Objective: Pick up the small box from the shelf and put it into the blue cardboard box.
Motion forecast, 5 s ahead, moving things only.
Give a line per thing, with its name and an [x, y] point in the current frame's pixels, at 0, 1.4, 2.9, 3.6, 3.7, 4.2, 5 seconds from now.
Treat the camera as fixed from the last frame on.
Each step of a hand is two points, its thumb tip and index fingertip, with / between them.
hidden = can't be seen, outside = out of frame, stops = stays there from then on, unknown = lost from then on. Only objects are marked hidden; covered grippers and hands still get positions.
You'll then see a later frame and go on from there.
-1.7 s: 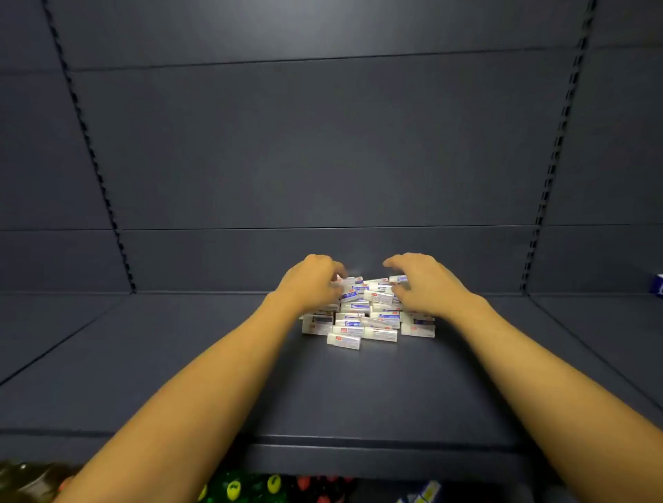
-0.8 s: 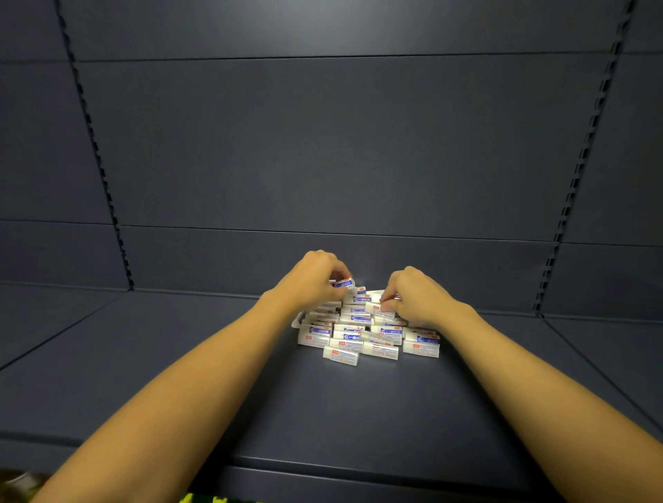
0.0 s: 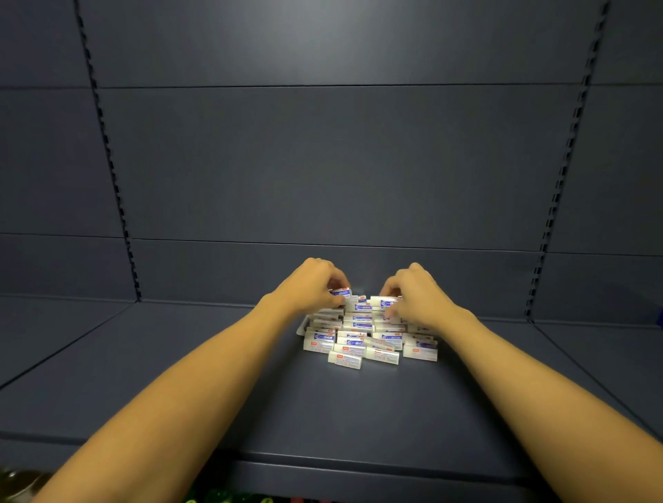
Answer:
small white box with blue label: [341, 292] [622, 330] outside outside outside outside outside
small white box with blue label: [383, 302] outside outside outside outside outside outside
left hand: [345, 297]/[348, 290] [618, 337]/[616, 327] outside/[660, 291] outside outside outside outside
right hand: [385, 313]/[382, 299] outside outside outside outside outside outside

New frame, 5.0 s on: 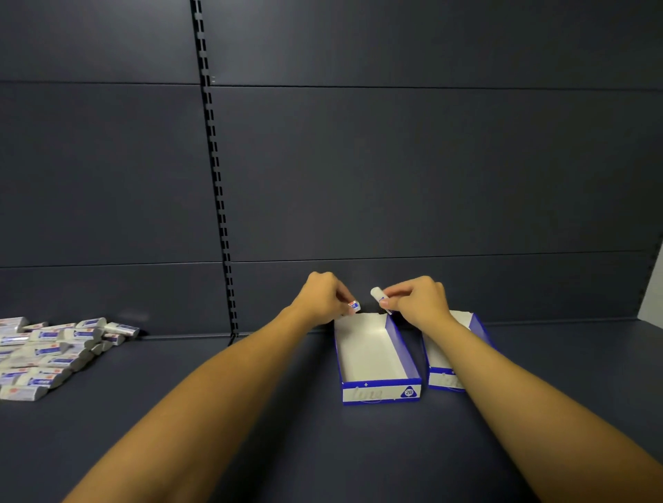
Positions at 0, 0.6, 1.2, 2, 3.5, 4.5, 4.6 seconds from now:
small white box with blue label: [353, 306] [352, 331] stops
small white box with blue label: [380, 297] [381, 313] [380, 326] [365, 325] [369, 327] stops
open blue cardboard box: [375, 358] [374, 360] [372, 358] [371, 357] [369, 361] [358, 348] [358, 348]
left hand: [352, 309]/[351, 304] [350, 327]/[349, 320] [349, 322]/[348, 316] [332, 317]/[326, 313] [337, 322]/[332, 320] [337, 322]/[332, 322] [336, 324]/[329, 325]
right hand: [382, 300]/[384, 292] [384, 314]/[385, 306] [380, 326]/[379, 315] [366, 322]/[366, 317] [379, 312]/[378, 314] [371, 325]/[371, 320] [376, 324]/[377, 326]

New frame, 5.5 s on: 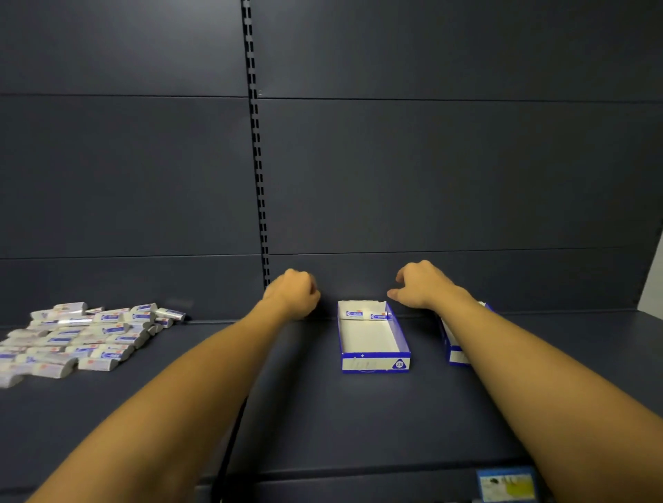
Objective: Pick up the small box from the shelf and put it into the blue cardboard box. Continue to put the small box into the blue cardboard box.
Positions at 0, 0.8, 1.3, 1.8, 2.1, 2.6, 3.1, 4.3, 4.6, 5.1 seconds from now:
small white box with blue label: hidden hidden hidden hidden hidden [113, 313] [82, 276] [150, 298] [188, 292] [252, 322]
small white box with blue label: hidden hidden hidden hidden hidden [154, 314] [140, 317] [187, 293] [226, 303] [315, 330]
left hand: [310, 290]/[309, 296] [139, 344]/[123, 350] [4, 377]/[19, 361] [36, 343]/[56, 334] [66, 311]/[88, 310] [104, 317]/[116, 313] [79, 276]/[84, 272] [141, 299]/[149, 294] [178, 296]/[186, 290] [242, 325]/[247, 318]
right hand: [389, 292]/[399, 284] [241, 334]/[263, 315] [150, 355]/[162, 341] [139, 330]/[138, 318] [159, 306]/[158, 292] [158, 306]/[159, 297] [137, 320]/[140, 313] [189, 297]/[191, 294] [229, 307]/[232, 302] [320, 332]/[322, 328]

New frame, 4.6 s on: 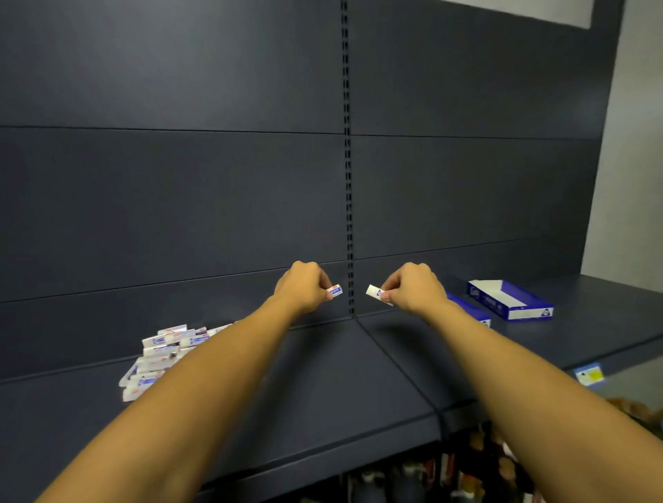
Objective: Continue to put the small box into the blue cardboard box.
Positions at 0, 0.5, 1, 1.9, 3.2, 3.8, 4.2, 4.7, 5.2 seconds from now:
small white box with blue label: [334, 291] [401, 305] [405, 291] [426, 278] [420, 307] [428, 305] [424, 305] stops
small white box with blue label: [378, 294] [451, 302] [447, 288] [436, 275] [432, 277] [430, 280] [431, 281] [428, 302] [428, 305]
left hand: [328, 295]/[328, 291] [395, 308]/[391, 303] [399, 294]/[396, 290] [422, 282]/[419, 277] [415, 307]/[409, 303] [416, 303]/[413, 300] [413, 298]/[408, 296] [406, 300]/[403, 294] [405, 298]/[401, 291]
right hand: [386, 295]/[382, 292] [459, 302]/[455, 300] [454, 287]/[451, 285] [443, 274]/[439, 272] [441, 276]/[438, 273] [440, 279]/[436, 276] [440, 279]/[436, 275] [434, 296]/[432, 296] [433, 301]/[431, 295]

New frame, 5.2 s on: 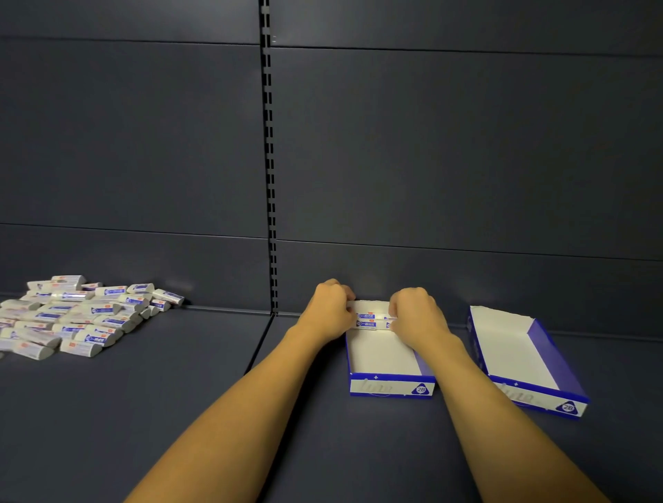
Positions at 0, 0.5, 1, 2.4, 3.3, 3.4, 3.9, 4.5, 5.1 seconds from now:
small white box with blue label: hidden hidden hidden hidden [73, 307] [89, 304] [87, 272] [43, 273] [36, 277]
small white box with blue label: hidden hidden hidden hidden [135, 301] [142, 301] [146, 297] [129, 288] [126, 294]
left hand: [348, 307]/[351, 295] [349, 307]/[351, 295] [343, 293]/[344, 286] outside/[11, 319] [75, 309]/[83, 300] [87, 311]/[97, 297] [76, 274]/[82, 269] [28, 274]/[38, 272] [25, 278]/[34, 275]
right hand: [391, 321]/[394, 312] [387, 315]/[392, 302] [396, 310]/[392, 305] [145, 330]/[151, 322] [133, 308]/[132, 300] [146, 307]/[140, 299] [149, 299]/[149, 295] [129, 283]/[138, 279] [140, 282]/[140, 283]

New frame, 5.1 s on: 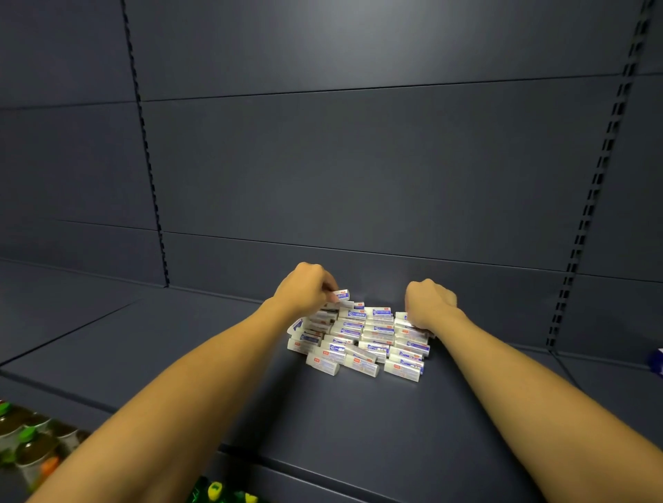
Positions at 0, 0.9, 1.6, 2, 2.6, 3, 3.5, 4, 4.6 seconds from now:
small white box with blue label: [339, 296] [435, 303] [546, 339] [643, 376] outside outside outside outside outside
small white box with blue label: [405, 317] [493, 315] [653, 366] outside outside outside outside outside outside
left hand: [333, 296]/[335, 293] [429, 302]/[429, 301] [536, 336]/[536, 333] [636, 377]/[628, 369] outside outside outside outside outside
right hand: [422, 307]/[415, 307] [505, 319]/[498, 313] outside outside outside outside outside outside outside

